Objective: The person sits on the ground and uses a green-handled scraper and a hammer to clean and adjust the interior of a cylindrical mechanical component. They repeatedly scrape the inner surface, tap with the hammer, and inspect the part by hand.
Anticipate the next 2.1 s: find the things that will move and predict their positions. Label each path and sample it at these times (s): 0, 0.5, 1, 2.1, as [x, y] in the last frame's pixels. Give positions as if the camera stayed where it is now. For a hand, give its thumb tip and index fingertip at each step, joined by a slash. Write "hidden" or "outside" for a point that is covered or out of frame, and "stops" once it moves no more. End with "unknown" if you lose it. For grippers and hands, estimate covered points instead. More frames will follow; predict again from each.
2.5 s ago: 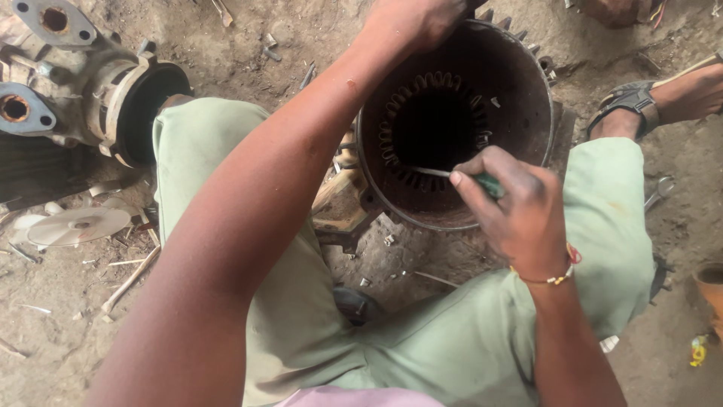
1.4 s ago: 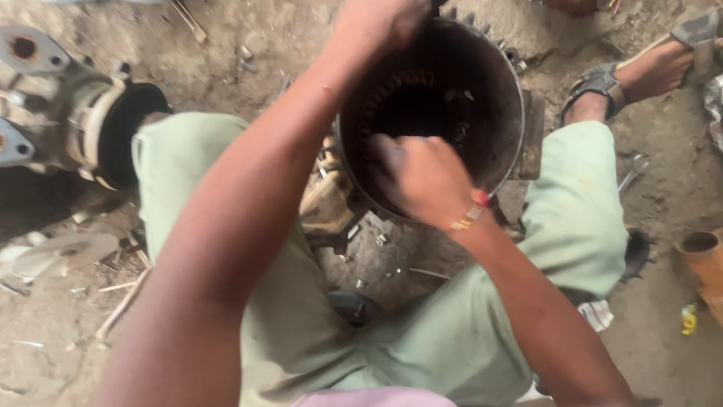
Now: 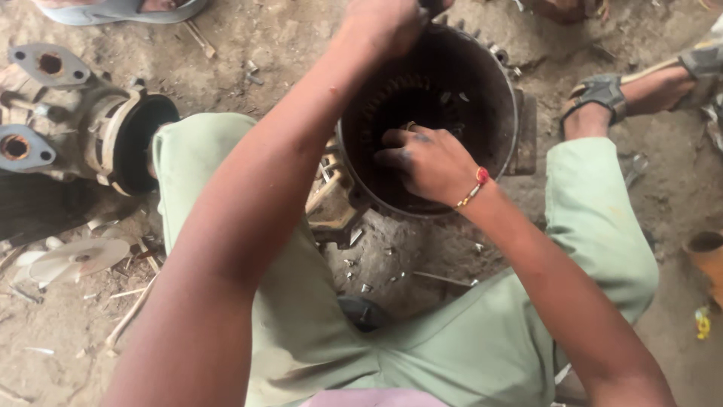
left hand: [432, 4]/[434, 3] [419, 7]/[407, 10] [412, 14]/[403, 20] outside
right hand: [408, 167]/[381, 160] [386, 167]/[371, 162] [375, 175]/[373, 174] [396, 150]/[391, 143]

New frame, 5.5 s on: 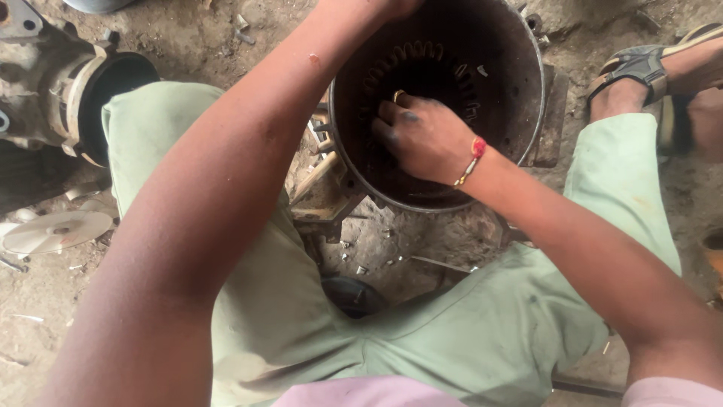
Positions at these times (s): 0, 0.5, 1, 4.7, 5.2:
right hand: [394, 137]/[378, 126] [391, 146]/[391, 134] [389, 160]/[386, 149] [572, 102]/[590, 103] [617, 149]/[627, 143]

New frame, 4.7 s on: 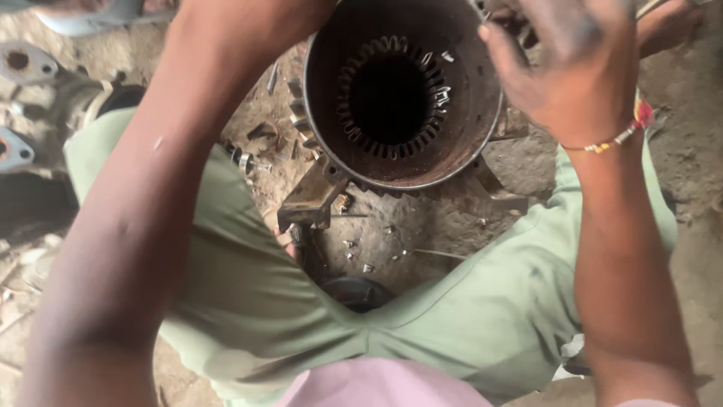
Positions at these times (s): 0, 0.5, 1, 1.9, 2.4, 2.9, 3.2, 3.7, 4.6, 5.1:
green-handled scraper blade: hidden [395, 154] [368, 193] [423, 259] [432, 192] hidden hidden hidden hidden [457, 103]
right hand: [499, 38]/[511, 33] [550, 76]/[555, 67] [558, 99]/[568, 94] [534, 128]/[547, 127] [467, 227]/[451, 191] [379, 95]/[396, 78] [370, 113]/[347, 90] [317, 95]/[283, 57] [385, 151]/[371, 148] [498, 130]/[482, 116]

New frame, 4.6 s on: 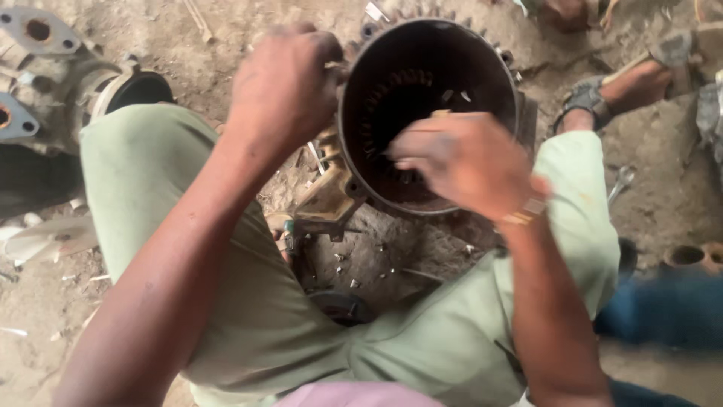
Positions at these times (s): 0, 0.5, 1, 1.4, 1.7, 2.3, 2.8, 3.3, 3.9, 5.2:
green-handled scraper blade: hidden [487, 128] [460, 153] [445, 174] [444, 175] [438, 191] [442, 202] [434, 208] [405, 212] [344, 226]
left hand: [339, 68]/[336, 61] [364, 96]/[363, 87] [379, 116]/[376, 106] [375, 119]/[371, 108] [374, 122]/[366, 113] [375, 124]/[362, 111] [380, 126]/[367, 115] [379, 126]/[365, 115] [383, 127]/[367, 114] [345, 93]/[350, 88]
right hand: [405, 160]/[393, 155] [521, 158]/[510, 144] [515, 175]/[500, 160] [511, 205]/[478, 187] [505, 204]/[477, 184] [515, 255]/[469, 217] [500, 266]/[473, 233] [478, 245]/[460, 243] [448, 268]/[425, 244] [272, 239]/[286, 256]

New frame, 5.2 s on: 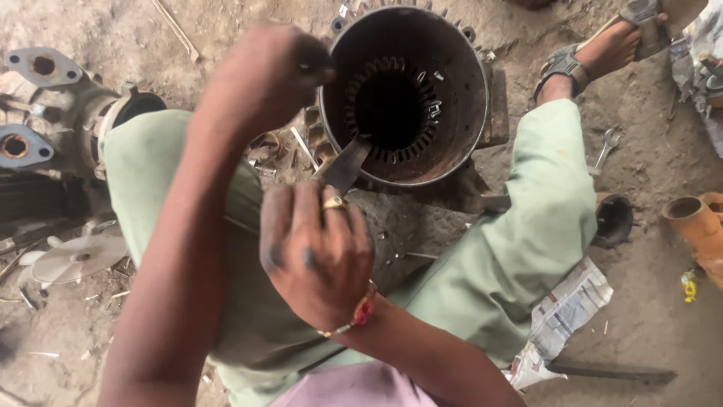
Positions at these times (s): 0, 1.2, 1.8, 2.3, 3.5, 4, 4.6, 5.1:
green-handled scraper blade: [339, 175] [340, 178] [341, 180] [334, 183] [314, 153] [293, 112] [267, 86] [286, 90]
left hand: [327, 72]/[331, 68] [345, 178]/[340, 159] [349, 178]/[343, 166] [358, 179]/[349, 168] [339, 148]/[327, 135] [333, 101]/[312, 98] [309, 73]/[288, 74] [322, 87]/[305, 83]
right hand: [278, 192]/[292, 207] [188, 215]/[171, 130] [164, 204]/[170, 126] [377, 140]/[368, 135] [398, 135]/[395, 129] [377, 129]/[379, 130] [363, 128]/[363, 125] [353, 127]/[344, 119]

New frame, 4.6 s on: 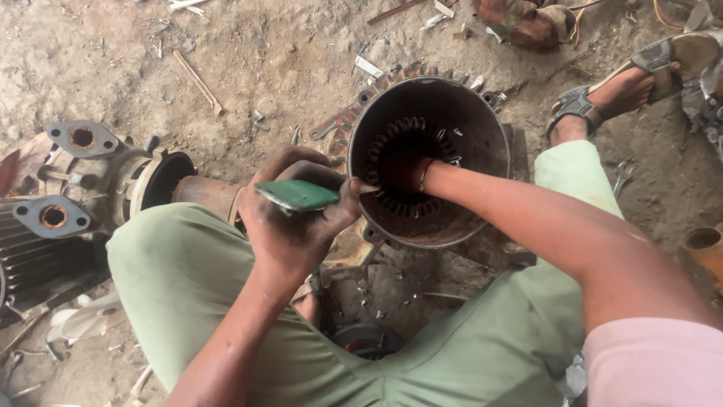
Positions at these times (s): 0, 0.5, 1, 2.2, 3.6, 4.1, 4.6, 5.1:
green-handled scraper blade: [316, 194] [330, 191] [314, 182] [317, 183] [354, 188] [372, 181] [351, 167] [357, 165]
left hand: [357, 181]/[335, 180] [366, 185]/[348, 181] [350, 180]/[332, 177] [348, 177]/[334, 175] [386, 185]/[370, 183] [399, 181]/[381, 177] [385, 165]/[371, 162] [391, 166]/[375, 163]
right hand: [385, 181]/[384, 177] [376, 182]/[366, 172] [364, 181]/[356, 175] [363, 181]/[355, 173] [380, 188]/[374, 185] [416, 162]/[415, 161] [399, 186]/[393, 183] [381, 199]/[386, 201]

